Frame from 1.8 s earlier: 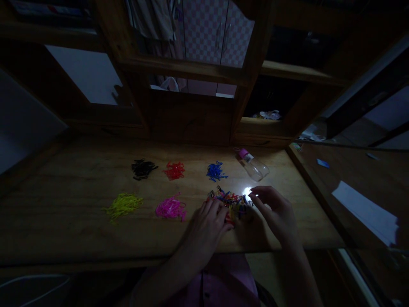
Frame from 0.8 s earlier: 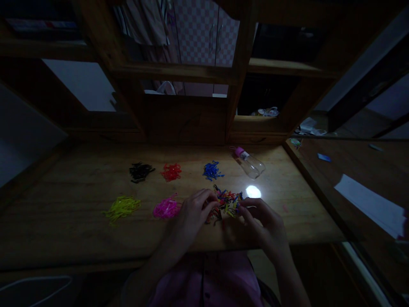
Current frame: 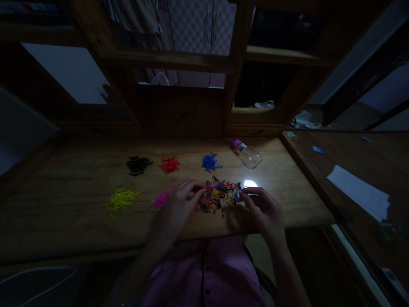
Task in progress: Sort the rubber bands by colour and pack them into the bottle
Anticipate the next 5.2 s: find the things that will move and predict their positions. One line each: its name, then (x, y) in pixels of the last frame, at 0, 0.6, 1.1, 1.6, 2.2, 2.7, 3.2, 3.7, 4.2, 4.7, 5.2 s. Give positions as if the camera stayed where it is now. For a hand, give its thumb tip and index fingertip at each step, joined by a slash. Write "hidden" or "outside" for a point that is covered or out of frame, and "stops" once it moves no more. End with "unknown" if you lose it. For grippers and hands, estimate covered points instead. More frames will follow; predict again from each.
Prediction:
red rubber band: (206, 188) (190, 206) (165, 218) (165, 234) (155, 238) (169, 213) (191, 190) (189, 186) (165, 169) hidden hidden
dark rubber band: (242, 193) (259, 221) (263, 214) (263, 216) (264, 217) (260, 212) hidden hidden hidden hidden hidden
left hand: (205, 190)/(205, 189) (186, 211)/(186, 208) (163, 225)/(161, 220) (162, 242)/(160, 235) (150, 246)/(152, 238) (164, 220)/(163, 211) (189, 193)/(189, 191) (184, 188)/(186, 186) (165, 171)/(167, 168) (145, 201)/(148, 199) (149, 202)/(152, 200)
right hand: (245, 196)/(244, 193) (266, 219)/(265, 212) (272, 216)/(271, 209) (272, 217)/(270, 210) (272, 217)/(270, 211) (270, 210)/(268, 205) (219, 190)/(216, 189) (212, 186)/(211, 186) (205, 191)/(206, 191) (175, 202)/(176, 202) (187, 204)/(177, 193)

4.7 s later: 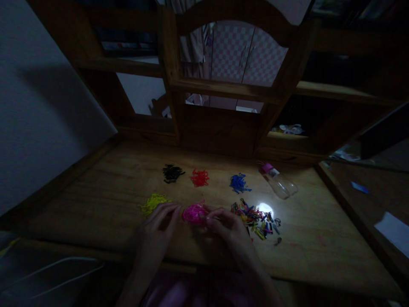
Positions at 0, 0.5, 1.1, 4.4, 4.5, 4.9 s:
left hand: (179, 212)/(181, 210) (181, 214)/(183, 212) (179, 213)/(180, 213) (184, 215)/(184, 215) (185, 216)/(185, 216) (185, 220)/(188, 223)
right hand: (209, 221)/(208, 221) (219, 226)/(212, 212) (299, 277)/(297, 267) outside/(263, 303) outside outside/(267, 286)

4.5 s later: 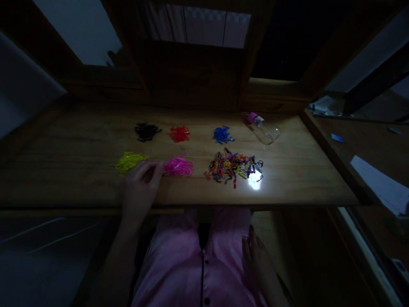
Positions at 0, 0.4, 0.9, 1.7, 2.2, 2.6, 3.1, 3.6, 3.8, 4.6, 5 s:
black rubber band: hidden hidden hidden hidden hidden (225, 147) (222, 144) (149, 126) (153, 124) hidden hidden
left hand: (164, 166)/(165, 168) (162, 168)/(167, 171) (156, 164)/(162, 168) (156, 165)/(163, 168) (184, 153)/(188, 157) (223, 149)/(229, 149) (223, 147)/(224, 149) (149, 128)/(151, 128) (155, 124)/(157, 126) (213, 178)/(213, 177) (212, 167)/(209, 170)
right hand: (248, 247)/(245, 235) (253, 238)/(252, 219) (248, 233)/(243, 217) (225, 256)/(219, 237) (266, 165)/(264, 159) (265, 163)/(267, 158) (268, 164)/(266, 163) (271, 164)/(266, 165) stops

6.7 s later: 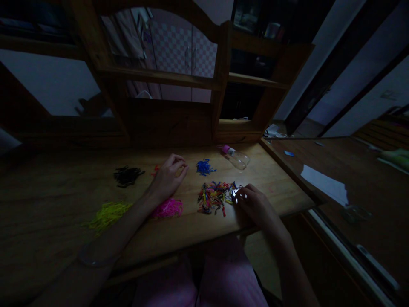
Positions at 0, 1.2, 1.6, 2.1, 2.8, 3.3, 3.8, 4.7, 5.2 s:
blue rubber band: hidden (236, 195) (235, 192) (208, 168) hidden hidden hidden hidden hidden
yellow rubber band: hidden hidden hidden hidden hidden hidden (212, 193) (217, 189) (114, 217)
left hand: (187, 167)/(188, 168) (189, 169)/(191, 170) (188, 169)/(191, 169) (188, 168)/(189, 169) (188, 169)/(190, 169) (188, 168)/(190, 170) (189, 170)/(191, 171) (190, 170)/(192, 171) (191, 173)/(192, 176)
right hand: (241, 198)/(237, 199) (239, 198)/(237, 195) (236, 196)/(236, 196) (210, 167)/(209, 166) (212, 184)/(216, 183) (213, 160)/(211, 156) (214, 194)/(214, 194) (218, 187)/(218, 187) (122, 209)/(120, 209)

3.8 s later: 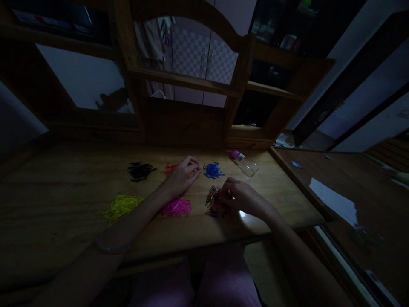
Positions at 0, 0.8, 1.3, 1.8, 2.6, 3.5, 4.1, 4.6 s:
yellow rubber band: (220, 197) (226, 194) (129, 210) hidden hidden hidden hidden hidden
left hand: (200, 172)/(202, 173) (202, 172)/(202, 173) (202, 175)/(202, 178) (204, 177)/(206, 178) (206, 181)/(207, 183) stops
right hand: (223, 199)/(222, 198) (228, 192)/(228, 192) (137, 203)/(135, 203) (201, 166)/(201, 171) (244, 206)/(242, 208) (240, 198)/(240, 200) (244, 199)/(242, 197) (243, 199)/(238, 198)

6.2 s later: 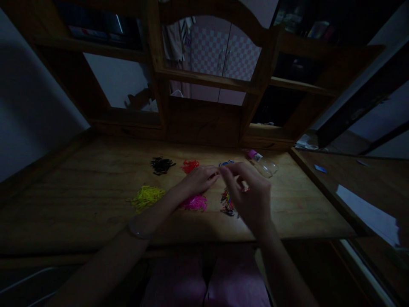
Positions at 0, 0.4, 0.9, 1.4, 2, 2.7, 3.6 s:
left hand: (217, 173)/(216, 175) (220, 178)/(220, 180) (241, 188)/(241, 188) (241, 191)/(237, 191) (245, 192)/(241, 193) (254, 188)/(255, 189) (255, 185)/(251, 187)
right hand: (223, 169)/(219, 173) (255, 156)/(257, 165) (261, 155)/(258, 165) (263, 154)/(262, 164) stops

